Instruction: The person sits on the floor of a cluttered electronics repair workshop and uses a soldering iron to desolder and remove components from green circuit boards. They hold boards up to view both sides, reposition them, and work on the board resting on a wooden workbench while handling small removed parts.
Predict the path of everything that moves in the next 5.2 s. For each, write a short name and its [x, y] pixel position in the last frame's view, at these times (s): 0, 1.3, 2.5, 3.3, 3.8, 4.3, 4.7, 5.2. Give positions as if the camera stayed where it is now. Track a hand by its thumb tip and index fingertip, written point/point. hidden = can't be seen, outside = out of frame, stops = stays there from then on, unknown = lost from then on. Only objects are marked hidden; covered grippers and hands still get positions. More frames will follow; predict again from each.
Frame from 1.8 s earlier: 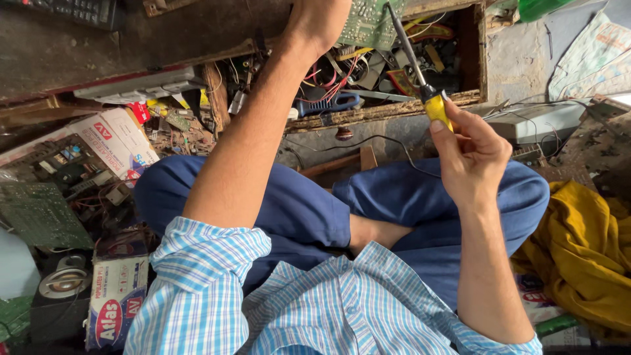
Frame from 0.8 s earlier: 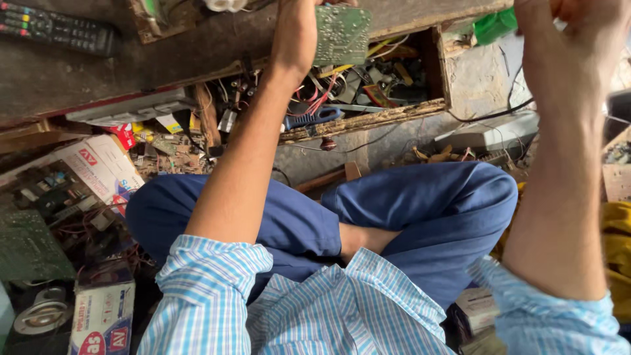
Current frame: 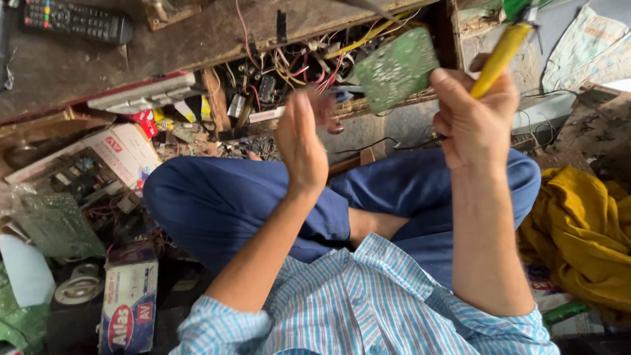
yellow-handled soldering iron: [511, 41] [465, 51] [463, 42] [454, 44] [449, 35] [437, 43] [436, 56] [437, 64]
small green circuit board with components: [397, 69] [376, 46] [369, 48] [369, 50] [373, 48] [374, 59] [366, 56] [368, 65]
small white solder wire spool: hidden hidden hidden hidden hidden [376, 30] [331, 100] hidden
left hand: [309, 96]/[330, 94] [338, 94]/[339, 113] [338, 94]/[349, 103] [339, 101]/[334, 110] unknown
right hand: [437, 73]/[472, 64] [408, 55]/[428, 62] [404, 54]/[433, 59] [401, 50]/[432, 55] [393, 52]/[423, 56] [387, 57]/[417, 60] [393, 51]/[424, 47] [399, 49]/[424, 48]

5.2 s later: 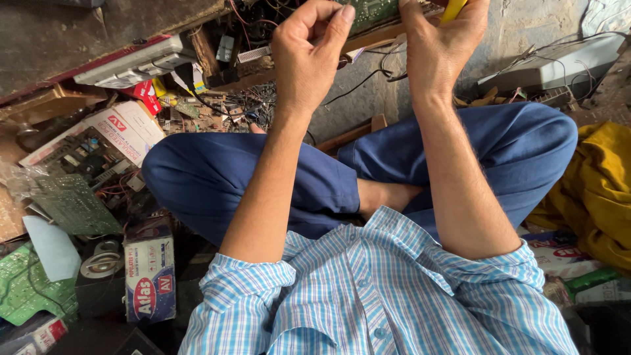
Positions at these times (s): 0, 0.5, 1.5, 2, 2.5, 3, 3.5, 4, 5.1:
yellow-handled soldering iron: [456, 7] [457, 5] [456, 58] [436, 58] [432, 59] [433, 56] [440, 51] [443, 49] [437, 52]
small green circuit board with components: [373, 12] [380, 10] outside stops
left hand: [347, 8]/[348, 18] [363, 2]/[355, 8] outside outside outside outside outside outside outside
right hand: outside outside [460, 85]/[475, 62] [445, 89]/[453, 65] [440, 85]/[448, 61] [444, 81]/[449, 59] [452, 74]/[453, 53] [455, 74]/[462, 48] [450, 81]/[454, 56]

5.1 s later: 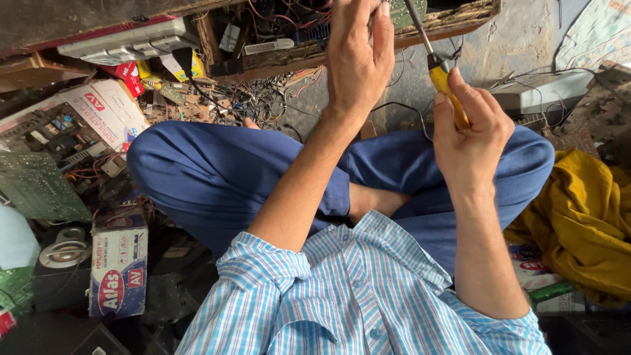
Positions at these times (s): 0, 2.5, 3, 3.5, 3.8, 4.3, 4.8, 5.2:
yellow-handled soldering iron: [438, 68] outside outside [563, 15] [474, 79] [449, 83] [443, 82] [442, 81]
right hand: [446, 98]/[453, 74] outside outside [558, 59]/[577, 41] [476, 104]/[491, 91] [456, 107]/[466, 92] [450, 106]/[460, 90] [449, 104]/[457, 95]

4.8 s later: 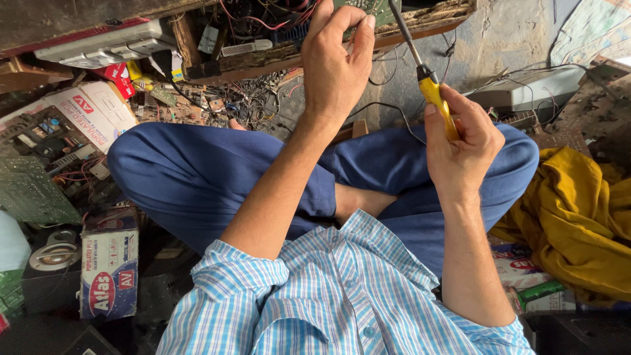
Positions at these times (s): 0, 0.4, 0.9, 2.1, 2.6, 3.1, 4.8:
yellow-handled soldering iron: [427, 81] [427, 80] [425, 80] [422, 80] [420, 81] [426, 74] [368, 62]
right hand: [434, 105]/[444, 89] [434, 103]/[442, 94] [433, 104]/[438, 89] [429, 104]/[437, 91] [425, 107]/[433, 94] [436, 99]/[446, 79] [356, 79]/[357, 74]

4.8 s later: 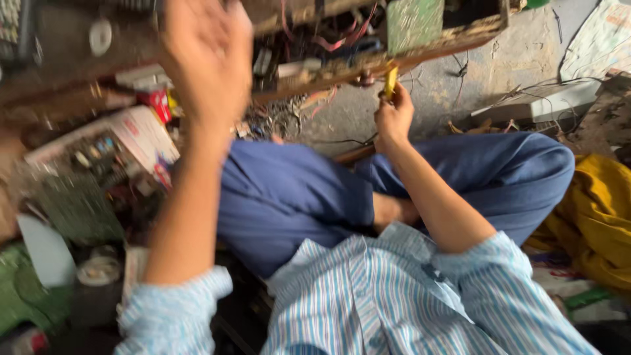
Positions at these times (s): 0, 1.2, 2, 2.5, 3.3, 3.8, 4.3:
small green circuit board with components: [414, 24] [375, 75] [293, 114] [304, 112] [238, 122] [199, 116] [185, 112]
wooden drawer full of wires and parts: [370, 37] [370, 37] [367, 84] [374, 91] stops
right hand: [380, 98]/[380, 94] [407, 97]/[410, 82] [416, 96]/[405, 70] [486, 87]/[472, 75] [412, 154]/[404, 107] [475, 116]/[479, 66] [422, 122]/[406, 107]

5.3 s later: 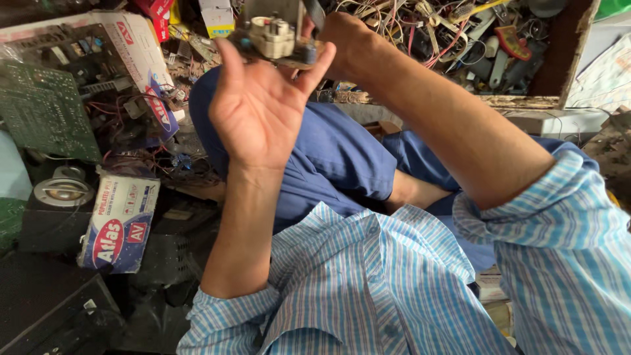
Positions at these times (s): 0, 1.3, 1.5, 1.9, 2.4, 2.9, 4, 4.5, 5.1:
small green circuit board with components: [276, 35] [442, 50] [448, 50] [451, 47] [452, 47] [451, 46] [478, 61] [520, 66] [481, 72]
screwdriver with translucent yellow handle: hidden [539, 110] [538, 113] [538, 117] [539, 110] [549, 92] hidden [480, 44] hidden
left hand: [212, 45]/[264, 17] [407, 56]/[415, 31] [421, 60]/[417, 24] [427, 58]/[420, 24] [439, 60]/[427, 25] [436, 62]/[423, 13] [444, 95]/[438, 71] [437, 99]/[454, 86] [449, 56]/[469, 37]
right hand: [319, 64]/[325, 61] [501, 96]/[557, 89] [501, 95]/[548, 96] [501, 97]/[543, 100] [499, 90]/[541, 96] [504, 78]/[546, 73] [460, 111]/[504, 46] [473, 95]/[522, 33] [432, 124]/[515, 34]

